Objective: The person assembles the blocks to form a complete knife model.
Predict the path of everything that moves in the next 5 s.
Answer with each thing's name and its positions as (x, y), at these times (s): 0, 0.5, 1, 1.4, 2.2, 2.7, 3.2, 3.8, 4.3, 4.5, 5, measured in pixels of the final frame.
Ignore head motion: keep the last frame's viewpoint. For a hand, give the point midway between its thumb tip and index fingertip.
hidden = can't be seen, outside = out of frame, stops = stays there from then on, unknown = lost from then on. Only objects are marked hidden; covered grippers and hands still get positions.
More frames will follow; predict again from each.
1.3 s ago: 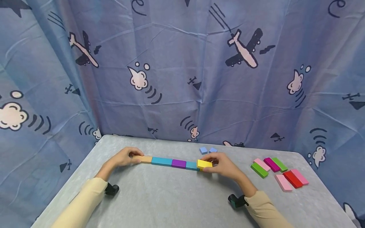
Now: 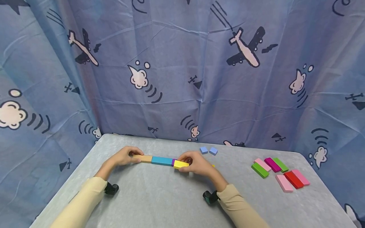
right hand: (184, 166) (183, 167) (181, 168) (181, 169) (181, 169) (183, 166) (205, 165) (240, 169) (264, 168) (265, 170) (266, 171)

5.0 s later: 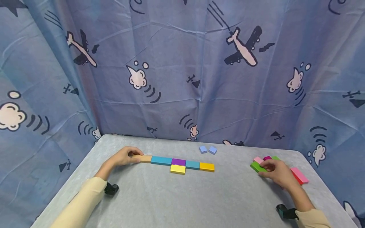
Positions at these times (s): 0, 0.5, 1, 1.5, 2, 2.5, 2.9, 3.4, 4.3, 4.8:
green rectangular block: (258, 168) (257, 169) (253, 168) (242, 165) (228, 162) (206, 162) (192, 162) (174, 163) (164, 165) (164, 165)
right hand: (265, 170) (264, 170) (260, 168) (249, 163) (233, 161) (213, 161) (198, 161) (180, 162) (171, 164) (170, 165)

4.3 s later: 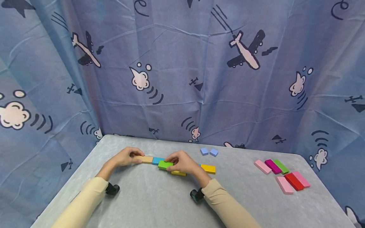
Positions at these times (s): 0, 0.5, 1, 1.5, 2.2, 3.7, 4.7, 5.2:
right hand: (172, 166) (171, 166) (171, 167) (171, 168) (171, 168) (231, 170) (284, 180) (288, 184)

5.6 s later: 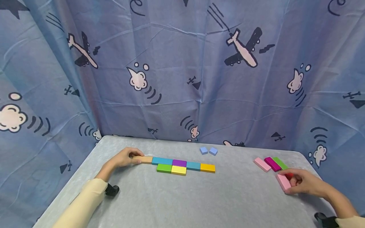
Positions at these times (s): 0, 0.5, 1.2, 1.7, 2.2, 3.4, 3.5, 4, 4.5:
light pink rectangular block: (284, 183) (275, 179) (258, 178) (248, 176) (237, 171) (195, 167) (192, 167) (181, 167) (173, 168)
right hand: (288, 182) (279, 177) (263, 176) (251, 176) (236, 170) (199, 167) (196, 168) (184, 167) (177, 170)

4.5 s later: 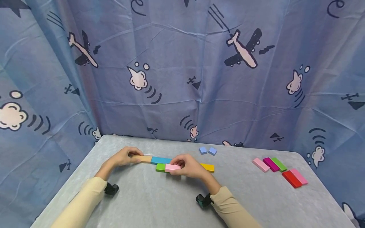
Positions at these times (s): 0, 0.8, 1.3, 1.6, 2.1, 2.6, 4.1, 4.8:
light pink rectangular block: (173, 168) (163, 172) stops
right hand: (176, 169) (167, 172) (166, 173) (165, 174) (166, 174) (178, 167) (268, 169) (274, 169)

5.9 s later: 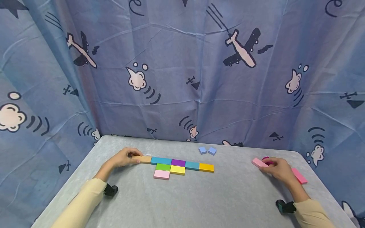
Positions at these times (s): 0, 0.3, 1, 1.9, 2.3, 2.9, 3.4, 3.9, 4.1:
light pink rectangular block: (260, 164) (260, 164) (250, 161) (218, 164) (204, 168) (186, 174) (179, 175) stops
right hand: (267, 165) (266, 166) (256, 162) (223, 164) (210, 169) (192, 174) (185, 175) stops

